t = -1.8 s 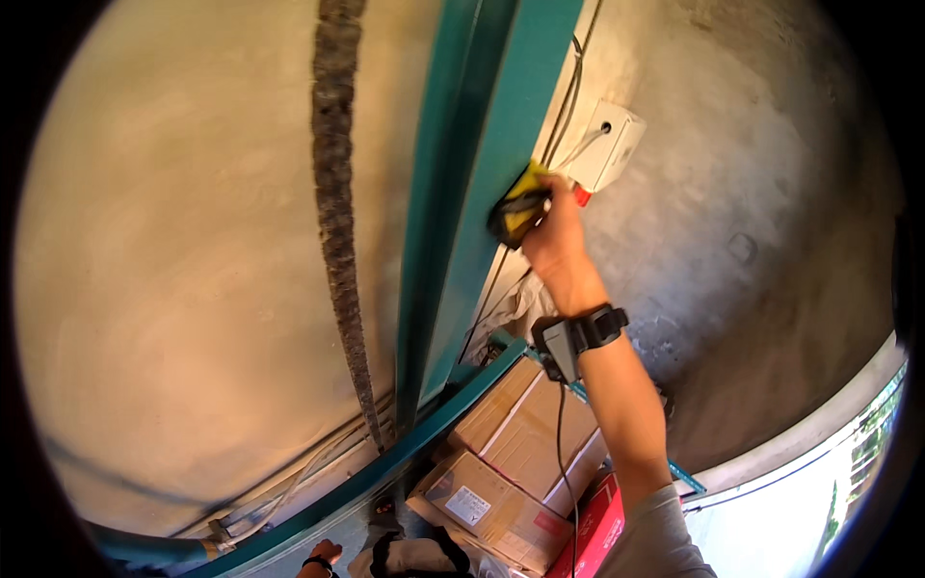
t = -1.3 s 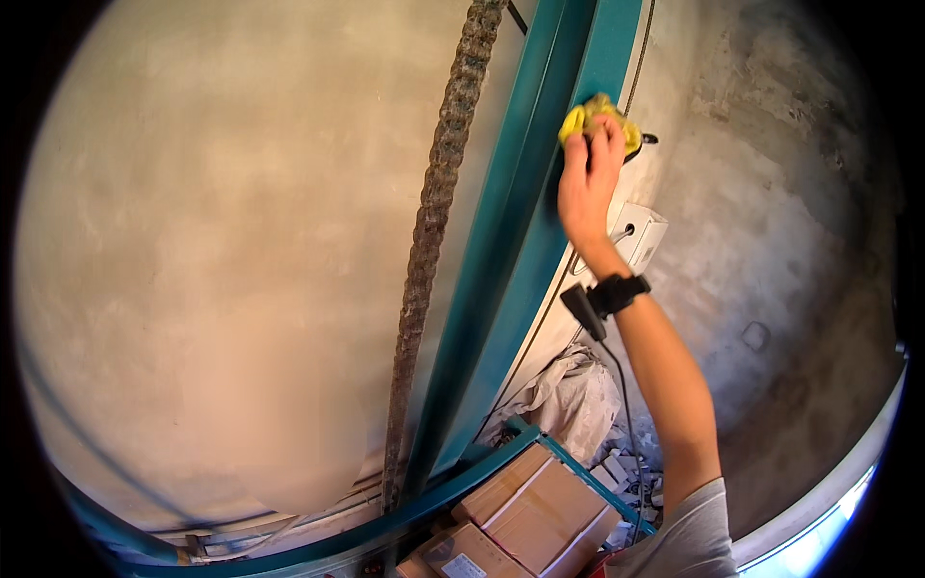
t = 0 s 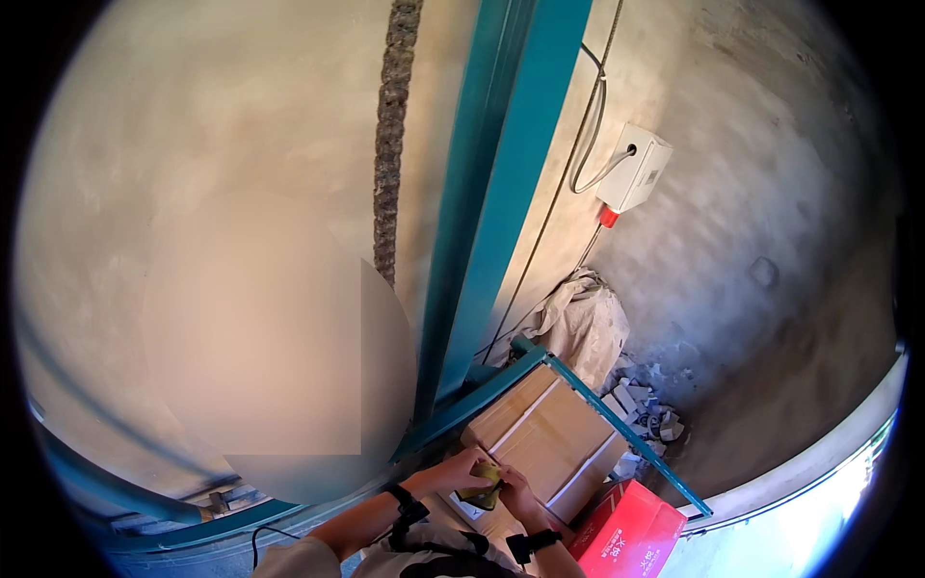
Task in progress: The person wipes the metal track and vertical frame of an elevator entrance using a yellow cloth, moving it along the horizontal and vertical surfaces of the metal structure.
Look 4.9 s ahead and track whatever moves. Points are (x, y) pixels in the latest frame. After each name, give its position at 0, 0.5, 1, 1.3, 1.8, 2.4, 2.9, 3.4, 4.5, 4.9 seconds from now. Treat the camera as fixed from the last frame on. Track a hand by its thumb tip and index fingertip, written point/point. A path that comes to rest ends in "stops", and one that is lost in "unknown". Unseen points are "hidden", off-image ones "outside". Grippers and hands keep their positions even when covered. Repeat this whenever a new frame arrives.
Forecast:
yellow and grey cloth: (484, 484) (517, 453) (492, 63) (484, 94) (454, 246) (434, 359) (474, 141) (425, 434) (442, 387) (438, 390)
left hand: (487, 483)/(485, 460) (518, 450)/(515, 429) (491, 77)/(475, 58) (492, 100)/(484, 84) (457, 251)/(452, 235) (435, 360)/(430, 356) (474, 156)/(469, 153) (427, 430)/(423, 431) (428, 391)/(437, 392) (440, 400)/(448, 399)
right hand: (498, 476)/(494, 472) (541, 461)/(544, 437) (528, 453)/(519, 440) (527, 471)/(516, 464) (520, 502)/(511, 495) (527, 510)/(516, 507) (501, 481)/(490, 478) (492, 521)/(485, 516) (442, 391)/(448, 386) (446, 395)/(453, 394)

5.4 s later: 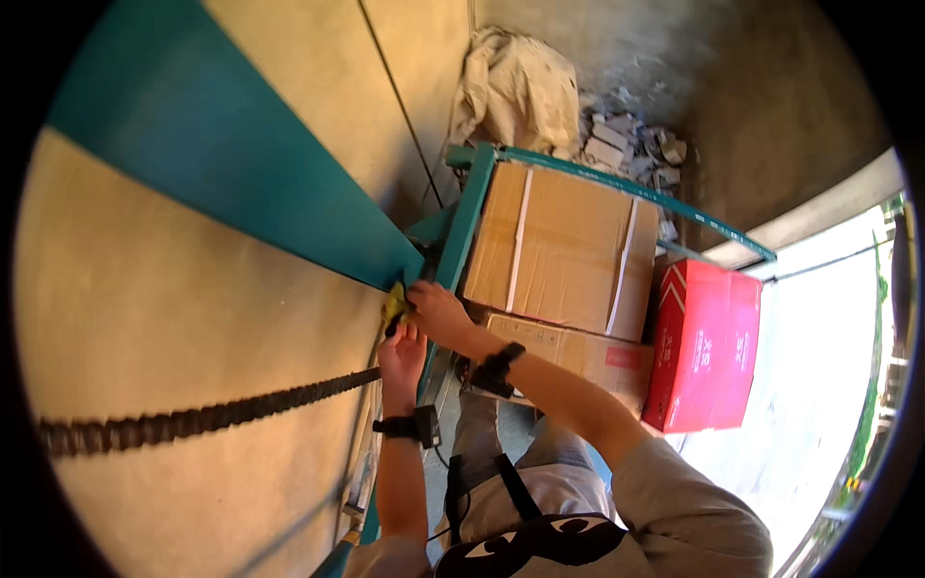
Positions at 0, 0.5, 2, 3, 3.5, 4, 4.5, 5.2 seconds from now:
yellow and grey cloth: (395, 306) (479, 508) (362, 551) outside outside (338, 577) (325, 576) outside
left hand: (404, 326)/(408, 310) (468, 506)/(466, 498) outside outside outside outside/(318, 572) outside outside
right hand: (417, 317)/(416, 304) (501, 497)/(486, 482) (375, 551)/(350, 549) outside outside/(305, 574) (324, 563)/(315, 558) (325, 551)/(335, 547) outside

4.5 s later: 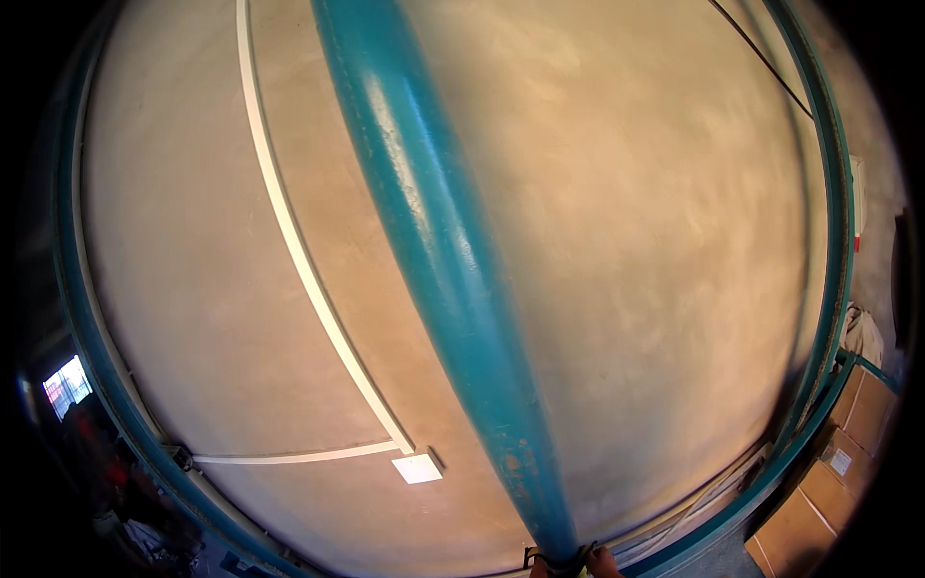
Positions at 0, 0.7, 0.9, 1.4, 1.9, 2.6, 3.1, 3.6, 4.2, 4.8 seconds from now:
yellow and grey cloth: (565, 565) (557, 544) (555, 543) (564, 550) (574, 550) hidden hidden (577, 554) (577, 538) (578, 540)
left hand: (558, 551)/(546, 535) (555, 561)/(535, 527) (540, 544)/(541, 527) (520, 537)/(519, 523) (463, 491)/(436, 471) (467, 492)/(436, 474) (507, 524)/(487, 507) (563, 576)/(560, 565) (547, 542)/(549, 531) (549, 540)/(538, 523)
right hand: (590, 551)/(596, 558) (593, 510)/(588, 504) (598, 515)/(584, 505) (595, 530)/(588, 527) (547, 536)/(544, 526) (433, 499)/(432, 477) (487, 513)/(487, 493) (576, 534)/(578, 518) stops

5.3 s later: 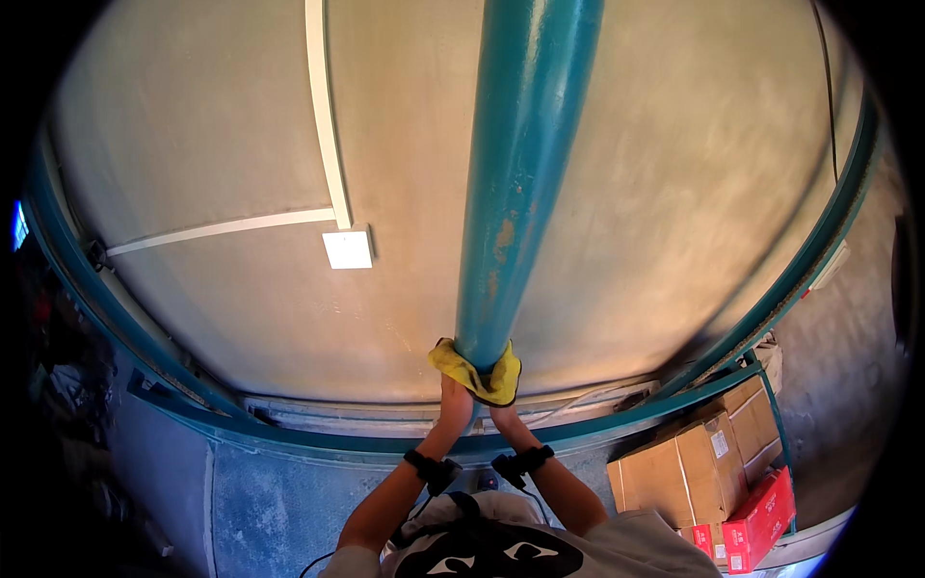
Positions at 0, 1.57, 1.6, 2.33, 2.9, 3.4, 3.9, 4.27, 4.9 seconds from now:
yellow and grey cloth: (480, 379) (499, 279) (499, 278) (501, 294) (506, 261) (534, 164) (554, 186) (539, 214) (470, 403)
left hand: (460, 359)/(455, 342) (459, 193)/(462, 189) (457, 192)/(460, 193) (515, 279)/(464, 212) (541, 209)/(477, 153) (574, 52)/(518, 39) (584, 52)/(519, 28) (557, 244)/(470, 157) (483, 402)/(454, 373)
right hand: (467, 366)/(489, 342) (545, 208)/(541, 190) (548, 203)/(545, 188) (539, 244)/(539, 216) (561, 177)/(538, 160) (615, 22)/(570, 20) (628, 21)/(586, 15) (569, 209)/(581, 184) (503, 394)/(503, 388)

